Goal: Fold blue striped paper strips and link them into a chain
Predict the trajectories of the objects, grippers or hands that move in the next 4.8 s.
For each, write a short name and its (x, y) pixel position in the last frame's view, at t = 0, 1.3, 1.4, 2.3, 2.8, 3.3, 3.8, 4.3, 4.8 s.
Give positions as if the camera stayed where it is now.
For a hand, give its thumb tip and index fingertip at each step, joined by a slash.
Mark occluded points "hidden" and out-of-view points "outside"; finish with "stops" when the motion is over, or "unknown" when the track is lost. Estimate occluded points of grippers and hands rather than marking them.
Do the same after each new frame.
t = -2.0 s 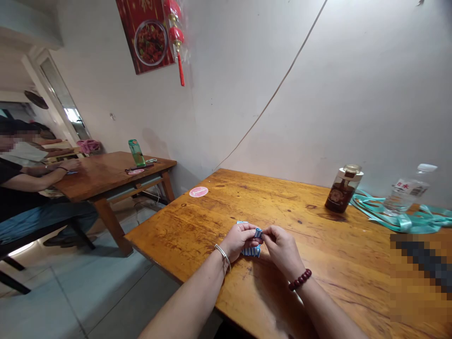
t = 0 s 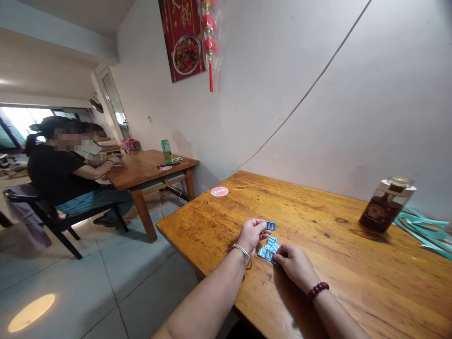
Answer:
small stack of blue striped papers: (270, 226) (284, 242) (285, 243) (284, 243) (288, 239) (283, 238) (285, 248) (285, 252) (307, 260)
left hand: (267, 223)/(266, 225) (282, 236)/(281, 238) (283, 236)/(283, 239) (287, 241)/(287, 244) (291, 246)/(292, 241) (290, 246)/(292, 245) (288, 249)/(294, 249) (287, 250)/(289, 255) (305, 266)/(306, 265)
right hand: (276, 255)/(278, 261) (295, 247)/(293, 253) (297, 248)/(294, 253) (291, 243)/(293, 248) (294, 242)/(290, 243) (287, 243)/(286, 242) (284, 261)/(281, 236) (290, 252)/(284, 238) (316, 261)/(317, 266)

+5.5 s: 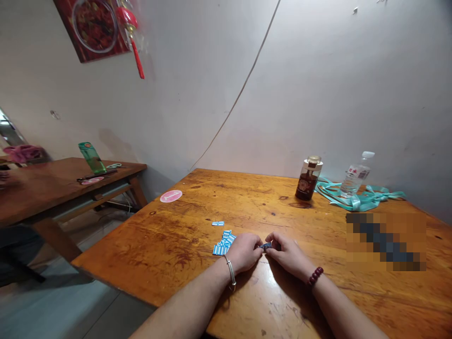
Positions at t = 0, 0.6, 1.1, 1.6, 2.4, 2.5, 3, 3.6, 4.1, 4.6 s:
small stack of blue striped papers: (266, 246) (261, 234) (252, 228) stops
blue striped paper strip: hidden hidden hidden hidden (230, 246) (230, 247) (238, 224) (246, 223) (248, 226) (255, 231)
bunch of blue striped paper strips: hidden hidden hidden hidden hidden hidden hidden (238, 221) (240, 223) (244, 232)
left hand: (264, 248)/(263, 251) (262, 233)/(260, 243) (233, 212)/(236, 215) (226, 208)/(230, 212) (221, 221)/(223, 222) (222, 218)/(225, 220) (229, 211)/(234, 216) (244, 222)/(246, 223) (251, 231)/(251, 229) (244, 223)/(254, 226)
right hand: (270, 248)/(267, 246) (264, 229)/(264, 233) (251, 225)/(253, 228) (252, 222)/(254, 217) (230, 251)/(230, 242) (230, 253)/(230, 248) (240, 231)/(242, 236) (245, 226)/(245, 230) (251, 227)/(253, 224) (259, 225)/(261, 230)

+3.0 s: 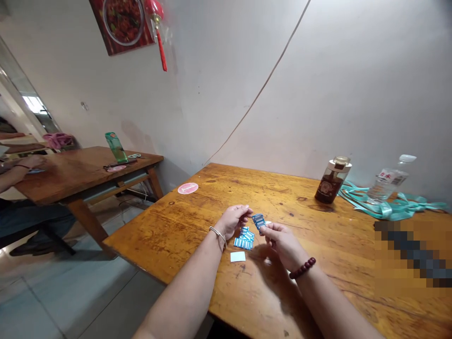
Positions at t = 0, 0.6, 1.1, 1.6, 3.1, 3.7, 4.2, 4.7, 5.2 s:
blue striped paper strip: (259, 221) (267, 221) (269, 224) (277, 230) (277, 232) (272, 237) (269, 256) (275, 235) (276, 231)
bunch of blue striped paper strips: hidden (258, 218) (261, 220) (265, 229) (246, 209) (243, 207) (258, 221) (263, 236) (265, 232)
left hand: (249, 207)/(252, 212) (265, 219)/(266, 220) (273, 230)/(271, 227) (264, 220)/(275, 225) (246, 207)/(248, 206) (247, 210)/(245, 206) (257, 214)/(263, 216) (274, 237)/(273, 237) (274, 232)/(273, 232)
right hand: (261, 228)/(263, 234) (266, 224)/(265, 227) (273, 225)/(274, 223) (281, 224)/(283, 229) (279, 227)/(277, 224) (273, 231)/(271, 229) (267, 249)/(269, 252) (279, 226)/(278, 231) (281, 224)/(282, 230)

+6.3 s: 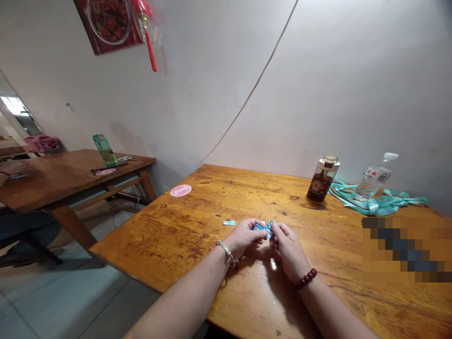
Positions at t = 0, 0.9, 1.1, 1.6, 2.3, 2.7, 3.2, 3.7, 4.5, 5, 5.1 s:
blue striped paper strip: (269, 230) (269, 224) (267, 222) (271, 223) (272, 228) (279, 226) (274, 228) stops
left hand: (269, 234)/(266, 231) (268, 231)/(266, 230) (265, 227)/(262, 228) (268, 229)/(268, 230) (269, 234)/(272, 235) (273, 236)/(271, 234) (272, 232)/(271, 234) (266, 227)/(268, 229) (262, 222)/(269, 228) (265, 226)/(271, 230) (268, 228)/(272, 231)
right hand: (274, 224)/(271, 233) (274, 225)/(274, 225) (267, 229)/(267, 228) (272, 226)/(273, 232) (274, 226)/(267, 222) (273, 223)/(271, 228) (275, 223)/(271, 225) (272, 226)/(268, 228) (270, 226)/(270, 232) stops

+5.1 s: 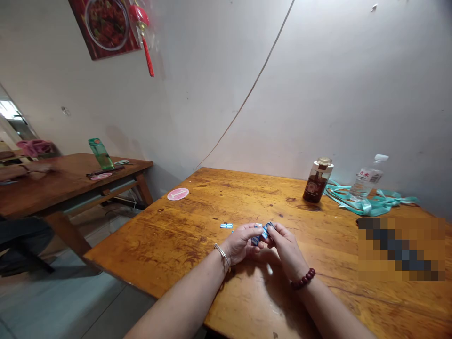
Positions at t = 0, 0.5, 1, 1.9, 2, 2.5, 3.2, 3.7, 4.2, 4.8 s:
bunch of blue striped paper strips: (256, 236) (257, 229) (255, 230) (262, 236) (263, 237) (262, 234) (255, 227) (257, 227) (259, 227) (255, 230)
left hand: (264, 230)/(268, 233) (265, 231)/(264, 234) (256, 226)/(260, 223) (267, 232)/(269, 233) (264, 229)/(271, 233) (260, 228)/(268, 229) (256, 225)/(255, 223) (260, 229)/(260, 229) (259, 226)/(257, 228) (264, 231)/(263, 233)
right hand: (269, 227)/(267, 234) (271, 225)/(268, 234) (272, 225)/(272, 230) (267, 229)/(269, 235) (268, 228)/(270, 234) (269, 228)/(269, 232) (272, 225)/(272, 231) (268, 227)/(269, 232) (269, 228)/(271, 223) (267, 231)/(269, 231)

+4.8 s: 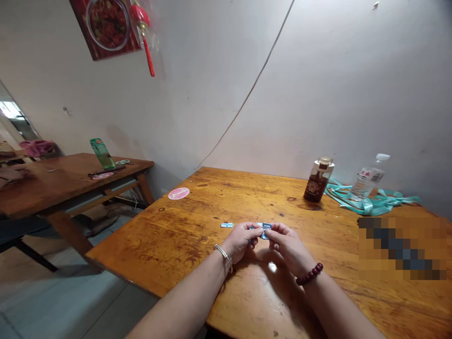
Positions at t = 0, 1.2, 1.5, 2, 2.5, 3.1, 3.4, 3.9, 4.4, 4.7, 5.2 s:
blue striped paper strip: (266, 230) (277, 231) (267, 232) (262, 233) (260, 234) (257, 235) (261, 233) (265, 231) (265, 235) (265, 235) (268, 229)
bunch of blue striped paper strips: (256, 229) (252, 228) (254, 228) (257, 233) (256, 232) (254, 228) (255, 231) (255, 238) (256, 240) (256, 241) (234, 221)
left hand: (264, 230)/(264, 232) (253, 222)/(256, 219) (253, 221)/(259, 219) (260, 229)/(264, 221) (257, 224)/(266, 223) (254, 221)/(261, 219) (255, 222)/(260, 221) (261, 228)/(263, 230) (264, 230)/(267, 233) (264, 230)/(266, 232) (239, 210)/(241, 211)
right hand: (268, 230)/(269, 230) (277, 228)/(275, 229) (270, 228)/(270, 231) (263, 232)/(260, 228) (263, 234)/(258, 227) (261, 236)/(258, 237) (265, 231)/(264, 235) (268, 228)/(269, 225) (268, 228)/(271, 233) (268, 228)/(270, 233) (272, 226)/(272, 228)

